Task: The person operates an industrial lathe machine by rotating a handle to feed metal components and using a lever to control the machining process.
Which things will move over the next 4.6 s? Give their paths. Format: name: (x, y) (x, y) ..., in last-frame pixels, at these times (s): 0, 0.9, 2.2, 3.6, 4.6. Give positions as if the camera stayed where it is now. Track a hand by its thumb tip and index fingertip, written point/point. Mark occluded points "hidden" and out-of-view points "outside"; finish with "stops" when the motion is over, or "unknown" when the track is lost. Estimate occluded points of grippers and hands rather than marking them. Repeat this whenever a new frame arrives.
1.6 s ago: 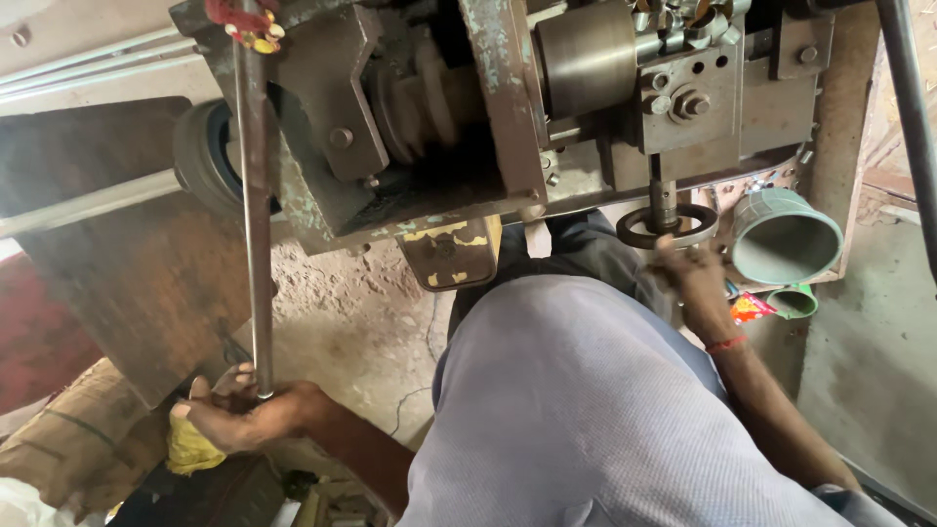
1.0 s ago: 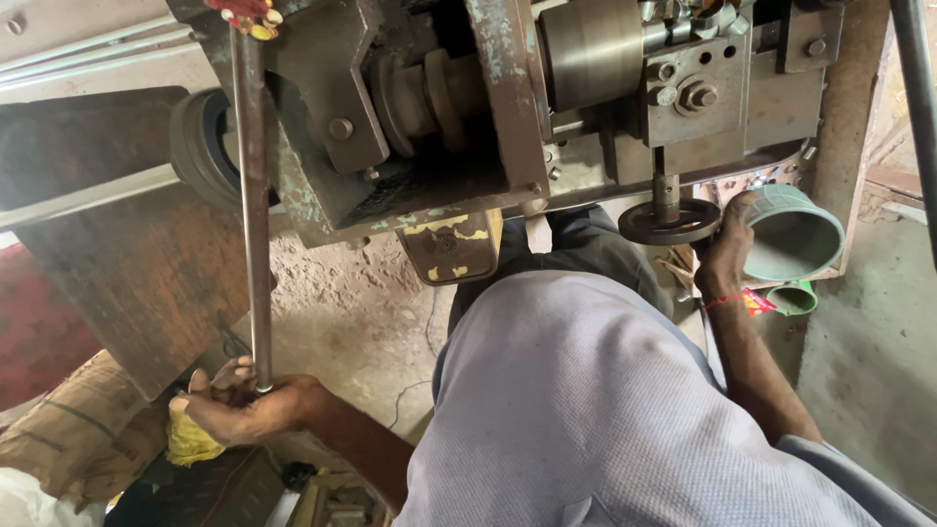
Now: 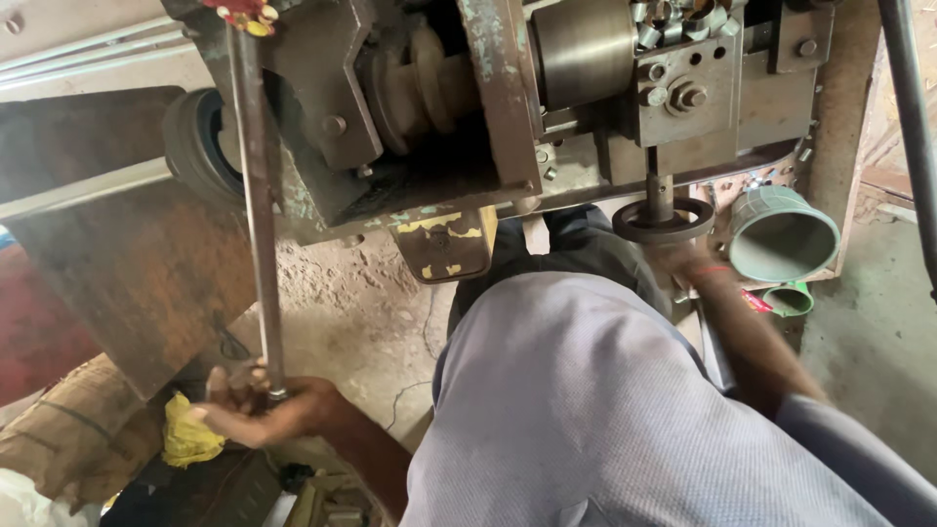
left hand: (253, 372)/(195, 415) (201, 394)/(201, 372) (205, 401)/(196, 373) (224, 384)/(187, 399) (197, 408)/(207, 368)
right hand: (648, 246)/(639, 245) (682, 249)/(665, 245) (757, 189)/(713, 221) (677, 232)/(665, 221) (750, 195)/(690, 213)

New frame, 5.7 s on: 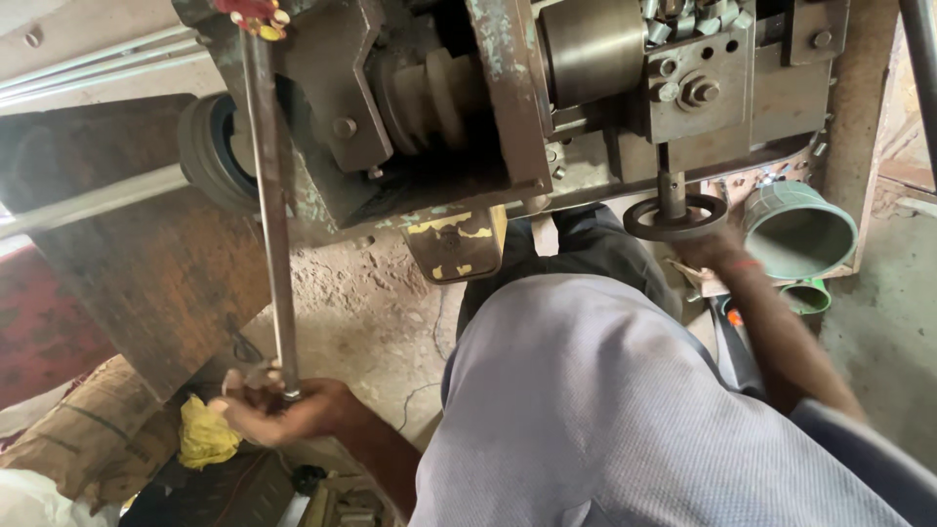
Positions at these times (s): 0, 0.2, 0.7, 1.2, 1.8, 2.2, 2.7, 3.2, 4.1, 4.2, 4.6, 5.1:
left hand: (260, 373)/(223, 404) (259, 379)/(222, 401) (243, 393)/(248, 376) (296, 379)/(254, 407) (285, 374)/(248, 390) (270, 379)/(233, 399) (199, 407)/(217, 372) (200, 397)/(219, 367) (225, 393)/(220, 376) (206, 404)/(229, 369) (198, 404)/(228, 368) (245, 368)/(206, 401)
right hand: (658, 233)/(654, 228) (660, 235)/(653, 226) (640, 234)/(635, 223) (644, 220)/(638, 208) (638, 219)/(632, 207) (642, 220)/(635, 215) (667, 247)/(657, 245) (680, 234)/(666, 241) (773, 194)/(727, 230) (773, 195)/(723, 226) (754, 199)/(714, 225) (693, 236)/(678, 234)

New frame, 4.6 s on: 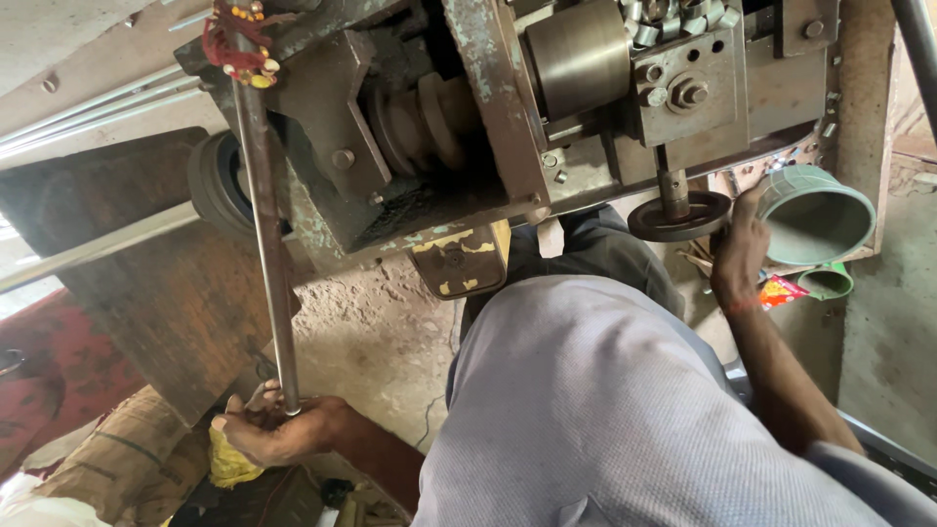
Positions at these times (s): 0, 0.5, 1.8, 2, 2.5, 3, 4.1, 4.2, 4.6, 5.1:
left hand: (212, 429)/(240, 392) (255, 392)/(219, 426) (267, 414)/(246, 408) (229, 439)/(233, 403) (232, 427)/(218, 411) (247, 404)/(214, 419) (249, 397)/(211, 417) (252, 403)/(210, 419) (225, 422)/(211, 411) (231, 423)/(208, 414)
right hand: (750, 197)/(712, 223) (691, 236)/(676, 234) (624, 245)/(624, 255) (673, 246)/(660, 249) (635, 246)/(630, 257) (711, 225)/(670, 230) (754, 208)/(698, 223) (754, 207)/(699, 227) (755, 202)/(709, 236) (652, 239)/(648, 243)

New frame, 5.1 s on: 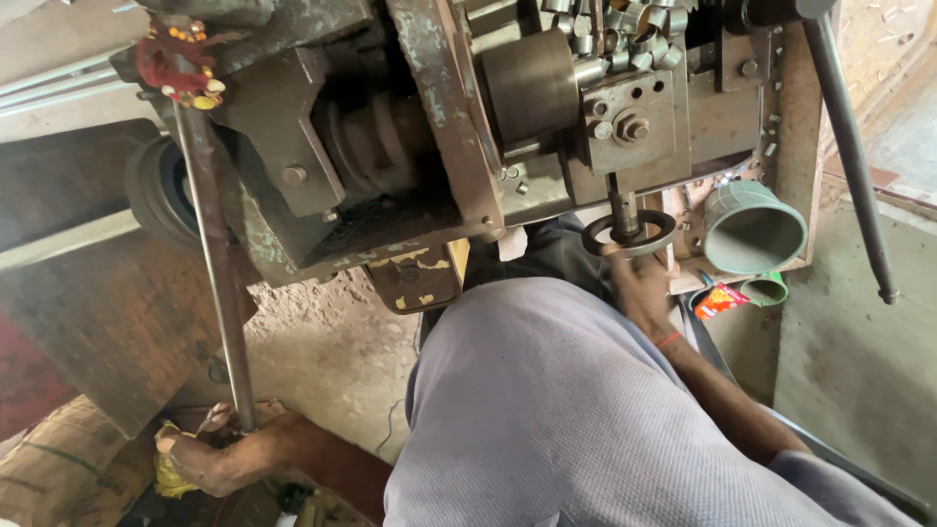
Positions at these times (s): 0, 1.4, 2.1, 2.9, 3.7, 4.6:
long steel lever with red thread: (215, 243) (254, 248) (273, 263) (285, 276) (276, 276) (284, 271)
dark metal handwheel: (628, 233) (622, 231) (620, 248) (596, 416) stops
bunch of cut metal rings: (630, 34) (630, 34) (630, 34) (630, 34) (601, 17) outside
left hand: (190, 442)/(165, 433) (260, 439)/(260, 408) (271, 439)/(262, 420) (274, 438)/(257, 426) (285, 430)/(272, 416) (292, 415)/(278, 404)
right hand: (615, 247)/(612, 250) (598, 254)/(587, 236) (610, 281)/(621, 263) (684, 176)/(721, 113) (604, 97)/(603, 18) (631, 74)/(624, 15)

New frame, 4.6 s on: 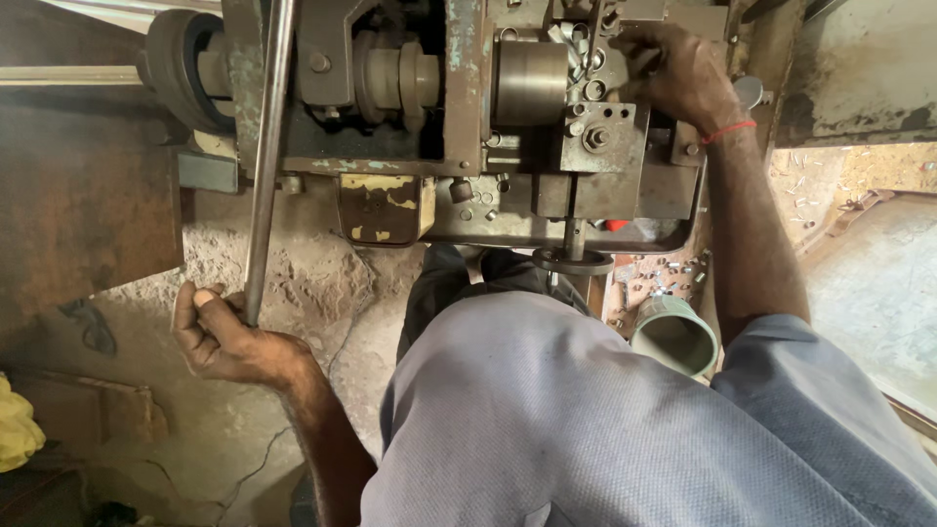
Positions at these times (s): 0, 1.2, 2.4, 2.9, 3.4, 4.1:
long steel lever with red thread: (269, 139) (273, 134) (273, 133) (261, 121) (230, 66) (229, 73)
dark metal handwheel: (572, 261) (572, 261) (572, 261) (572, 261) (575, 186) (557, 174)
bunch of cut metal rings: (597, 62) (605, 42) hidden hidden hidden hidden
left hand: (204, 301)/(192, 286) (211, 297)/(199, 281) (213, 302)/(202, 286) (204, 292)/(196, 277) (187, 258)/(184, 239) (180, 249)/(179, 224)
right hand: (615, 89)/(617, 44) (596, 59)/(583, 41) outside (709, 2)/outside (558, 240)/(564, 229) (520, 239)/(528, 238)

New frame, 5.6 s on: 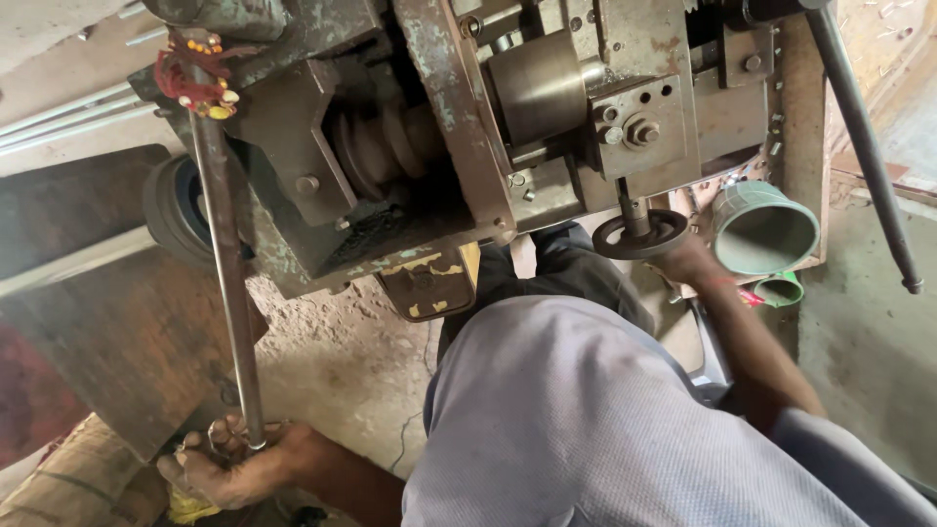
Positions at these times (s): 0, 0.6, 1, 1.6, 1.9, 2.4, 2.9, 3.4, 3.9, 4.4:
long steel lever with red thread: (227, 261) (214, 260) (215, 260) (213, 262) (214, 261) (210, 261) (207, 264) (208, 261) (209, 259) (231, 261)
left hand: (182, 461)/(157, 454) (205, 432)/(169, 457) (203, 431)/(179, 451) (164, 469)/(139, 455) (165, 466)/(142, 456) (166, 466)/(141, 451) (163, 469)/(138, 455) (196, 436)/(152, 456) (199, 432)/(159, 462) (190, 475)/(180, 449)
right hand: (638, 252)/(629, 240) (638, 249)/(633, 234) (624, 263)/(616, 282) (702, 228)/(658, 238) (705, 225)/(666, 260) (706, 221)/(672, 259) (704, 218)/(670, 249) (686, 226)/(667, 248) (630, 269)/(622, 267) (602, 263)/(599, 245)

